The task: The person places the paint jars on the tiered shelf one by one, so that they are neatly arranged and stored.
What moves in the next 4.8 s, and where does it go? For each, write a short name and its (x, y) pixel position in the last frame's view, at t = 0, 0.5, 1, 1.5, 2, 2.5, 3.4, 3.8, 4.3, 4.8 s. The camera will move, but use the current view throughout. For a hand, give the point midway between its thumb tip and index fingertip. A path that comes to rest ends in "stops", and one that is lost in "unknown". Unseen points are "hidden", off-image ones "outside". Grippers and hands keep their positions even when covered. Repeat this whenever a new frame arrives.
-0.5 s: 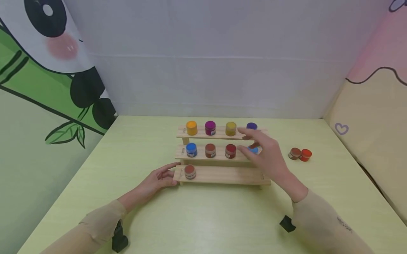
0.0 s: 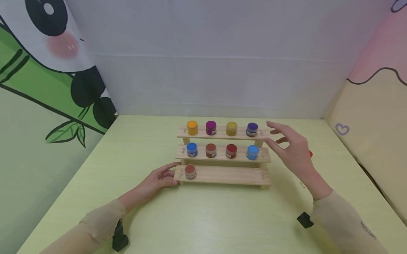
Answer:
brown paint jar: (295, 154) (295, 154) (295, 154) (295, 154) (295, 154) (295, 153) (293, 146) (290, 140) (286, 134) (270, 141)
right hand: (260, 133) (280, 132) (284, 136) (287, 145) (286, 150) (287, 152) (287, 145) (284, 139) (281, 134) (265, 141)

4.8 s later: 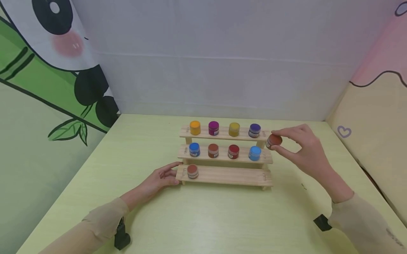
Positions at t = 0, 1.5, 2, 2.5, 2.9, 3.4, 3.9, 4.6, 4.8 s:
brown paint jar: (274, 142) (222, 170) (215, 172) stops
right hand: (268, 142) (213, 169) (206, 171) stops

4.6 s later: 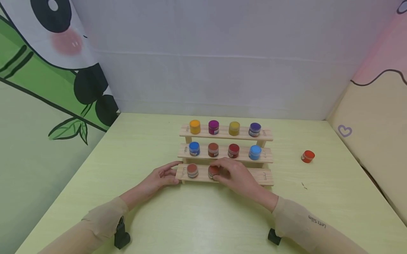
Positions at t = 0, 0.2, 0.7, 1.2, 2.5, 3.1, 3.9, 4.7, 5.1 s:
bright red paint jar: (308, 157) (308, 157) (308, 157) (308, 157) (308, 157) (308, 157) (308, 157) (308, 155) (307, 148)
right hand: (207, 171) (207, 170) (211, 168) (221, 163) (293, 139) (298, 144) (297, 151) (298, 153) (298, 148)

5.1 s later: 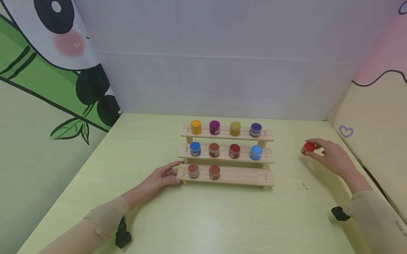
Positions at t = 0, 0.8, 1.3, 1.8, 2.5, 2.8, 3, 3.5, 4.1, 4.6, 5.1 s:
bright red paint jar: (308, 148) (294, 138) (279, 140) (264, 148) (245, 160) (243, 163) (241, 164) (237, 170) (235, 173) stops
right hand: (299, 148) (287, 139) (273, 141) (257, 150) (237, 162) (235, 164) (233, 165) (230, 169) (228, 172) stops

